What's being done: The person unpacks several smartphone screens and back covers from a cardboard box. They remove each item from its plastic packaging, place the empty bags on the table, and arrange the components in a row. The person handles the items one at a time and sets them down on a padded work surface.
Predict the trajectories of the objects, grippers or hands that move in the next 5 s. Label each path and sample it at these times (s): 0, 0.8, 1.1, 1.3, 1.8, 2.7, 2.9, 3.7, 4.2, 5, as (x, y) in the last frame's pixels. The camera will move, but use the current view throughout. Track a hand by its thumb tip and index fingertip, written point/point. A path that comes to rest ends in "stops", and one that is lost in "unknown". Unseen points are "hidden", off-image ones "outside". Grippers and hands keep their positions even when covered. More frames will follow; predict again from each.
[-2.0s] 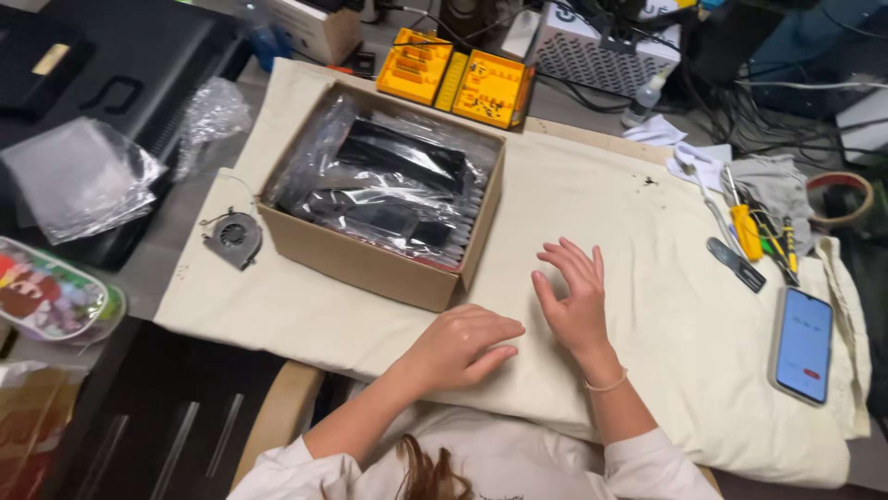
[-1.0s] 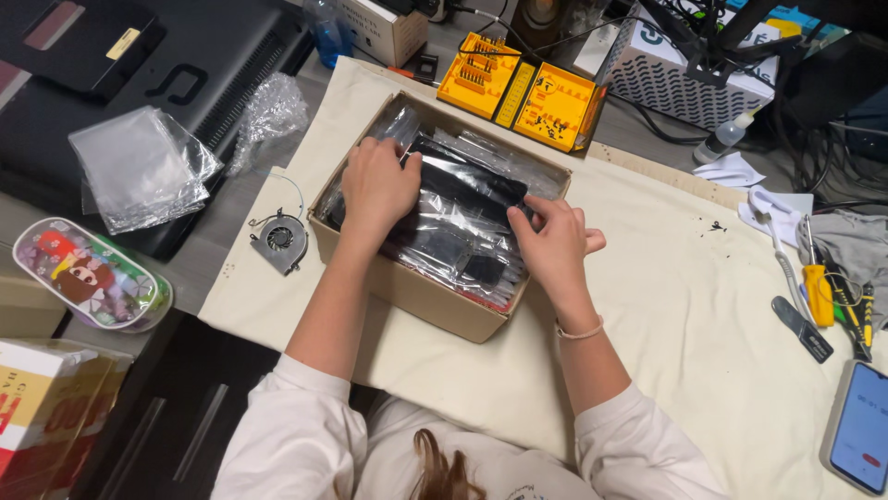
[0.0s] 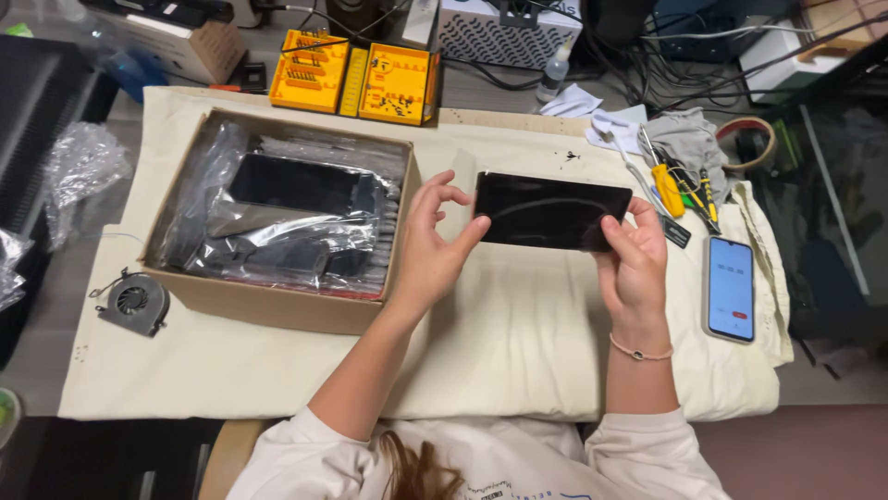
black phone screen with camera hole: (551, 212) (579, 258) (538, 276) (501, 245) (470, 228) (465, 229) (467, 227) (482, 231) (508, 237) (557, 245)
clear plastic bag: (551, 215) (580, 262) (544, 277) (506, 244) (490, 229) (491, 227) (493, 224) (501, 229) (505, 235) (521, 247)
left hand: (488, 222)/(466, 205) (460, 216)/(479, 216) (531, 267)/(534, 272) (496, 247)/(498, 246) (467, 235)/(466, 233) (457, 240)/(455, 248) (460, 238)/(460, 238) (475, 238)/(474, 235) (465, 240)/(468, 230) (455, 246)/(451, 231)
right hand: (611, 218)/(623, 205) (628, 233)/(634, 212) (537, 222)/(522, 208) (536, 180)/(529, 166) (574, 235)/(573, 234) (585, 231)/(587, 232) (583, 232)/(577, 236) (576, 247)/(546, 235) (587, 245)/(565, 227) (628, 251)/(611, 234)

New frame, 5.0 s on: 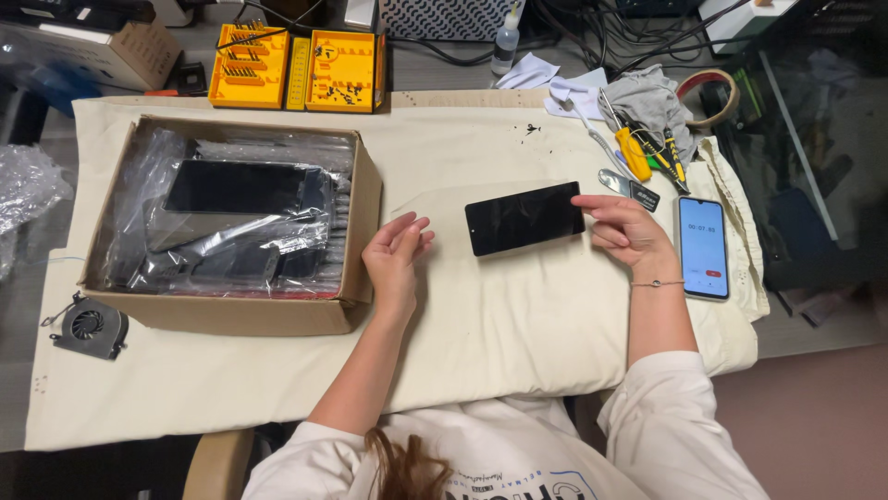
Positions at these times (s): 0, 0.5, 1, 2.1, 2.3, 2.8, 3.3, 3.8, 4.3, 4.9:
black phone screen with camera hole: (524, 218) (562, 230) (600, 246) (498, 286) (498, 286) (498, 286) (498, 286) (484, 288) (430, 236) (418, 226)
clear plastic bag: (483, 224) (479, 226) (474, 237) (477, 202) (470, 203) (468, 131) (465, 132) stops
left hand: (416, 230)/(412, 215) (411, 223)/(405, 209) (406, 221)/(399, 207) (422, 192)/(398, 185) (395, 179)/(398, 176) (390, 129)/(394, 127) (394, 130)/(373, 107) (485, 290)/(460, 255) (434, 288)/(396, 246) (435, 324)/(409, 280)
right hand: (595, 218)/(578, 201) (615, 234)/(609, 219) (651, 239)/(644, 224) (546, 192)/(565, 197) (522, 193)/(532, 195) (535, 123)/(553, 109) (538, 127)/(549, 112) (503, 319)/(483, 267) (400, 231)/(456, 184) (387, 213)/(429, 177)

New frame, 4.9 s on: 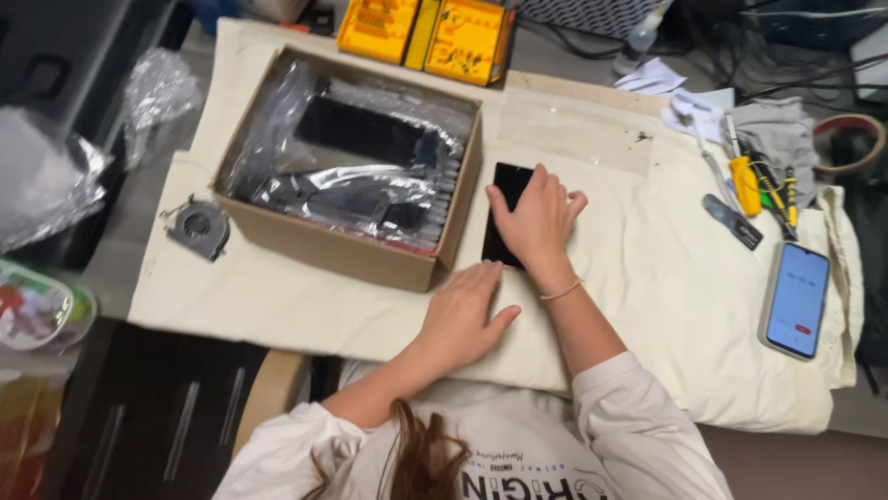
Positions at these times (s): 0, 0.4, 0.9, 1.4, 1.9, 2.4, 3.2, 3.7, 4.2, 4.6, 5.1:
black phone screen with wide notch: (361, 132) (361, 132) (371, 134) (372, 128) (361, 118) (423, 111) (586, 208) (574, 287) (547, 246) (542, 249) (530, 243)
clear plastic bag: (362, 137) (362, 137) (372, 138) (373, 134) (362, 126) (421, 121) (589, 210) (576, 280) (554, 240) (548, 242) (559, 243)
left hand: (513, 312)/(495, 263) (361, 209)/(366, 194) (305, 110)/(293, 115) (304, 92)/(291, 100) (311, 94)/(285, 61) (365, 100)/(372, 79) (567, 256)/(549, 231) (549, 266)/(551, 248) (513, 235)/(512, 213) (508, 238)/(505, 217) (499, 237)/(499, 222)
right hand: (488, 193)/(537, 167) (439, 159)/(444, 154) (405, 157)/(424, 142) (405, 159)/(422, 146) (407, 157)/(423, 142) (495, 140)/(512, 116) (610, 224)/(621, 210) (596, 266)/(581, 254) (718, 249)/(656, 246) (632, 255)/(606, 242) (656, 256)/(663, 254)

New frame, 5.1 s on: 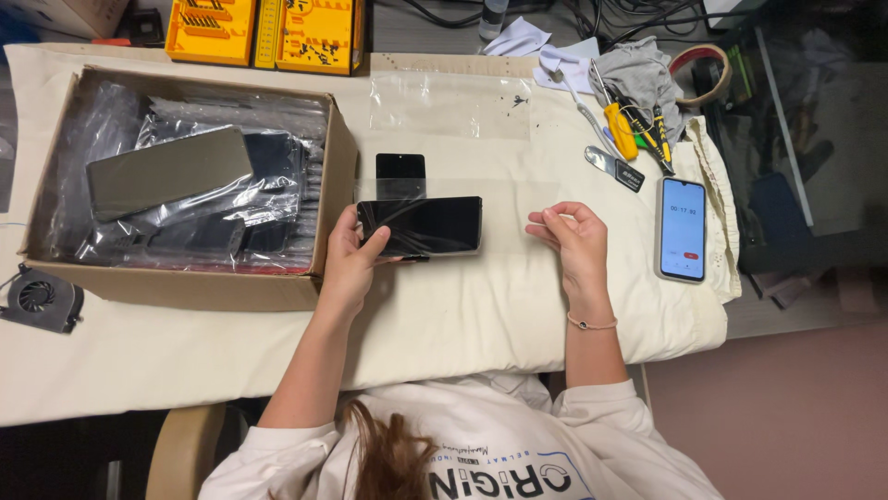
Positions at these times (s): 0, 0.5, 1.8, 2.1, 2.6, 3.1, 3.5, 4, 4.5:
black phone screen with wide notch: (419, 226) (415, 224) (439, 229) (455, 226) (479, 224) (517, 219) (554, 219) (610, 245) (520, 271)
clear plastic bag: (451, 219) (450, 217) (457, 223) (456, 219) (446, 217) (453, 213) (450, 214) (453, 213) (438, 203)
right hand: (545, 212)/(553, 209) (548, 212)/(551, 212) (534, 235)/(505, 232) (543, 237)/(518, 229) (557, 252)/(541, 226) (584, 240)/(573, 215) (607, 235)/(603, 211) (656, 239)/(652, 221) (567, 248)/(556, 233)

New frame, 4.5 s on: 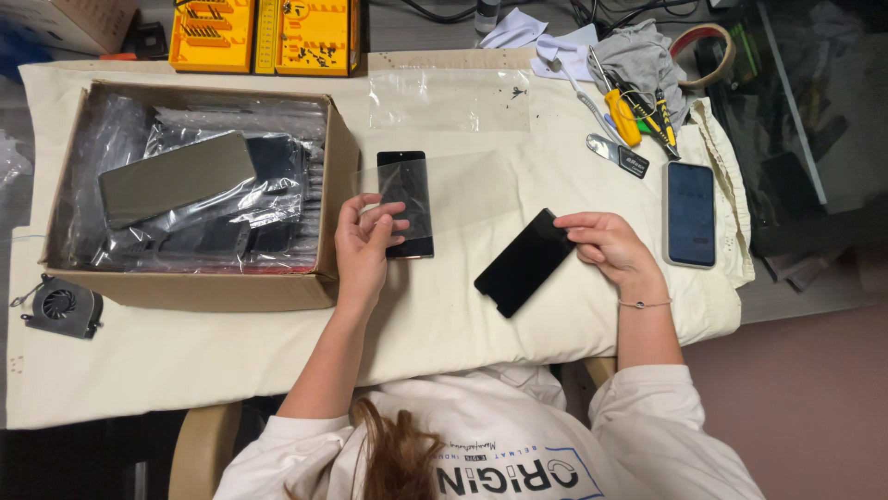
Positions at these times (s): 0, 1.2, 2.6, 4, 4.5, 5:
black phone screen with wide notch: (526, 262) (505, 260) (503, 253) (480, 200) (472, 199) (472, 199)
clear plastic bag: (438, 197) (457, 96) (446, 100) stops
clear plastic bag: (187, 192) (187, 192) (187, 192) (187, 192) (187, 192) (204, 183)
left hand: (387, 219)/(377, 199) (378, 72)/(383, 65) (471, 300)/(479, 251) (458, 275)/(452, 216) (137, 236)/(77, 195) (133, 193)/(123, 205)
right hand: (572, 238)/(560, 223) (533, 98)/(538, 101) (531, 249)/(534, 266) (503, 190)/(504, 192) (338, 163)/(329, 161) (256, 169)/(268, 152)

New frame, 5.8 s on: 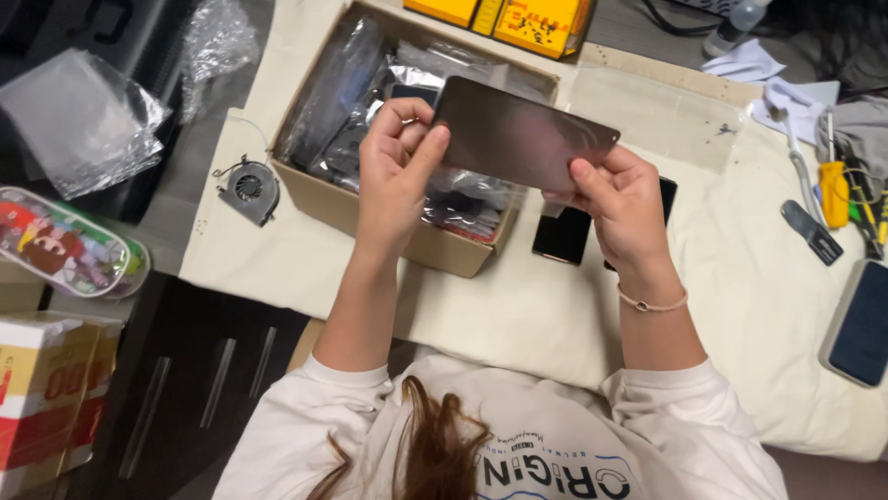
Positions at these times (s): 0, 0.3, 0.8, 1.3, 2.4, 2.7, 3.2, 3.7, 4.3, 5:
silver-backed phone screen with orange flex cable: (524, 136) (668, 142) (709, 244) (599, 193) (576, 208) (577, 208) (575, 209) (581, 216) (585, 217) (589, 220)
clear plastic bag: (520, 147) (648, 146) (706, 251) (635, 207) (622, 226) (622, 228) (619, 226) (623, 232) (624, 232) (631, 236)
left hand: (437, 131)/(427, 120) (532, 152)/(547, 129) (639, 239)/(641, 241) (546, 174)/(535, 181) (517, 182)/(509, 190) (522, 183)/(512, 190) (521, 184)/(510, 194) (526, 187)/(513, 196) (534, 193)/(521, 203) (536, 193)/(524, 203)
right hand: (576, 159)/(574, 155) (690, 216)/(684, 217) (640, 247)/(642, 260) (747, 250)/(677, 231) (748, 249)/(758, 253) (749, 262)/(757, 263) (751, 259)/(735, 253) (740, 274)/(744, 266) (733, 259)/(744, 250) (717, 283)/(689, 252)

